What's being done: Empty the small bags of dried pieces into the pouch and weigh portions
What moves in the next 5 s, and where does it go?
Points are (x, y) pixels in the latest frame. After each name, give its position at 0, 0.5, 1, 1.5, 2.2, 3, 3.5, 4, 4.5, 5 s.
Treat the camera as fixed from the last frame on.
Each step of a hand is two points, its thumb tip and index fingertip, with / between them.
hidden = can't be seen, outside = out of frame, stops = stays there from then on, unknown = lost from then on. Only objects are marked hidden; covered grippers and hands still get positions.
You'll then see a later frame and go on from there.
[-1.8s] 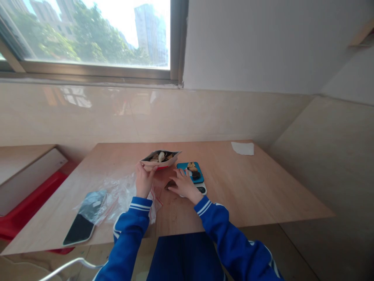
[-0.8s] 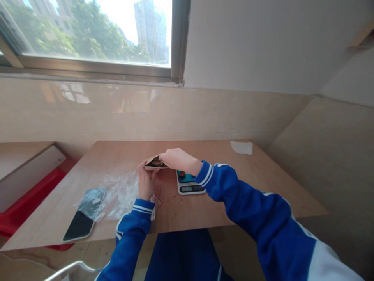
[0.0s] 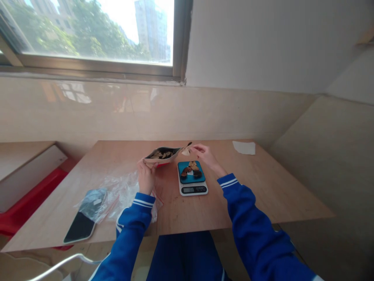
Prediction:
brown paper pouch with red label: (162, 156) (160, 151) (156, 146) stops
pale dried slice with dark rim: (186, 151) (184, 163) stops
left hand: (156, 163)/(148, 159) (154, 156)/(146, 154) (150, 148)/(143, 147) (152, 150)/(144, 149) (152, 150)/(145, 151) (152, 151)/(145, 152) (152, 152)/(145, 153) (151, 149)/(142, 146) (147, 160)/(138, 154) (150, 187)/(149, 183)
right hand: (189, 148)/(188, 150) (185, 162)/(187, 162) (207, 164)/(203, 164) (214, 179)/(209, 178) (174, 162)/(174, 158) (215, 171)/(212, 169) (214, 177)/(210, 174) (214, 176)/(210, 175) (217, 176)/(213, 173) (189, 197)/(182, 196)

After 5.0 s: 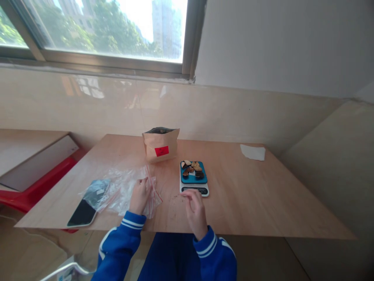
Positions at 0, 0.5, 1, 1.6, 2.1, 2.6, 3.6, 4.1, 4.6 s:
clear zip bag with red seal: (148, 190) (160, 182) (160, 192) (166, 185) (169, 187) (176, 184) (174, 183) hidden hidden
pale dried slice with dark rim: (183, 164) (183, 164) (183, 164) (183, 164) (183, 164) (183, 164) (183, 164) (196, 150) (179, 160)
dark brown dried slice: (186, 174) (186, 174) (186, 174) (186, 174) (198, 167) (202, 153) hidden hidden hidden
left hand: (151, 183)/(150, 178) (168, 196)/(166, 180) (157, 183)/(154, 185) (162, 184)/(160, 183) (166, 183)/(165, 181) (173, 178)/(172, 177) (168, 180)/(166, 177) unknown
right hand: (188, 197)/(181, 195) (171, 183)/(176, 180) (193, 178)/(193, 173) (191, 174)/(188, 169) (198, 168)/(195, 167) (197, 155)/(195, 154) (187, 168)/(184, 162) (195, 156)/(196, 149) (182, 165)/(180, 157)

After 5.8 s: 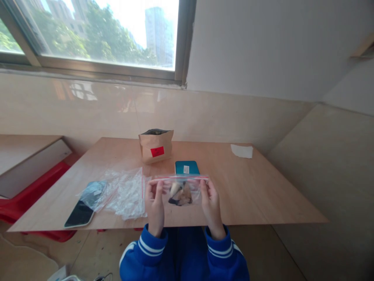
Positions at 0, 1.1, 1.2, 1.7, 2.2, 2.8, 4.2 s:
clear zip bag with red seal: (179, 191) (189, 198) (189, 199) (185, 195) (182, 196) (184, 195) (181, 198)
pale dried slice with dark rim: (175, 188) (184, 196) (184, 196) (179, 192) hidden hidden hidden
small heap of tan dried slices: (184, 195) (194, 202) (195, 203) (188, 199) (185, 198) (186, 199) (184, 202)
left hand: (165, 182)/(166, 184) (167, 190)/(166, 194) (167, 189)/(167, 194) (169, 184)/(168, 186) (166, 185)/(167, 185) (168, 186)/(168, 184) (166, 186)/(164, 187)
right hand: (199, 181)/(192, 181) (216, 183)/(210, 186) (216, 183)/(210, 186) (207, 181)/(202, 184) (202, 183)/(198, 187) (202, 184)/(198, 181) (198, 187)/(193, 188)

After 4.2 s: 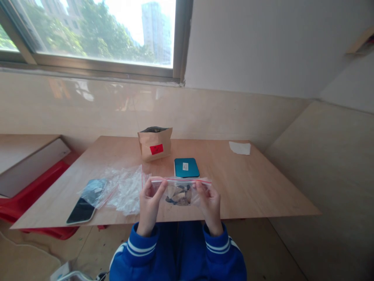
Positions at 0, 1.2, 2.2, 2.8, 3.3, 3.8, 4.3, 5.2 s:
brown paper pouch with red label: (155, 144) (155, 144) (155, 144) (155, 144) (155, 144) (151, 151) (152, 155) (158, 152)
clear zip bag with red seal: (181, 192) (181, 196) (181, 195) (218, 174) (217, 167) (214, 163) stops
small heap of tan dried slices: (183, 196) (181, 200) (182, 199) (220, 177) (216, 168) (214, 164) stops
left hand: (166, 182)/(164, 183) (176, 189)/(174, 191) (181, 189)/(179, 189) (164, 181)/(168, 181) (153, 144)/(152, 132) (156, 160)/(158, 160) (158, 169)/(162, 168) (155, 160)/(154, 155)
right hand: (196, 182)/(192, 183) (188, 187)/(188, 190) (184, 187)/(184, 191) (222, 161)/(228, 160) (213, 170)/(218, 164) (165, 153)/(157, 156) (160, 160)/(158, 164) (186, 161)/(189, 160)

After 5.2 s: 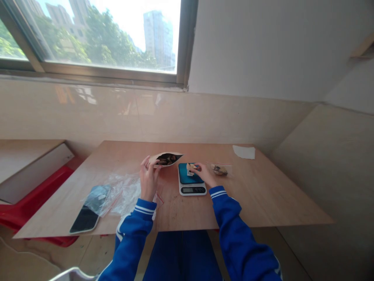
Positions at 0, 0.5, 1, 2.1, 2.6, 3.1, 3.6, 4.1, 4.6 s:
brown paper pouch with red label: (165, 160) (162, 160) (161, 160) (166, 159) (161, 160) (162, 159) (168, 151) (165, 155) (163, 155)
left hand: (160, 166)/(159, 161) (162, 167)/(160, 159) (164, 170)/(162, 162) (161, 164)/(158, 156) (163, 168)/(161, 160) (166, 167)/(163, 160) (162, 157)/(158, 151) (164, 164)/(162, 156) (166, 165)/(165, 159)
right hand: (190, 167)/(193, 165) (171, 161)/(164, 162) unknown

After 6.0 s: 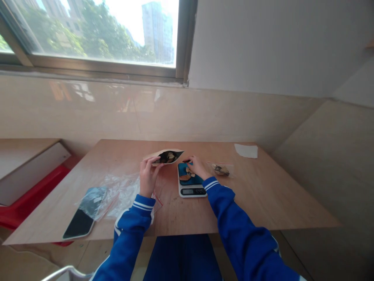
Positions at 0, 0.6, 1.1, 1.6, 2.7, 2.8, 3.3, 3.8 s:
brown paper pouch with red label: (167, 157) (162, 158) (159, 159) (157, 159) (162, 149) (161, 148) stops
left hand: (161, 164)/(159, 158) (162, 165)/(160, 159) (159, 169)/(161, 169) (159, 168)/(158, 166) (153, 147)/(151, 141) (153, 147)/(149, 136) (150, 155)/(138, 137) (143, 189)/(144, 183)
right hand: (188, 164)/(183, 162) (179, 158)/(170, 161) unknown

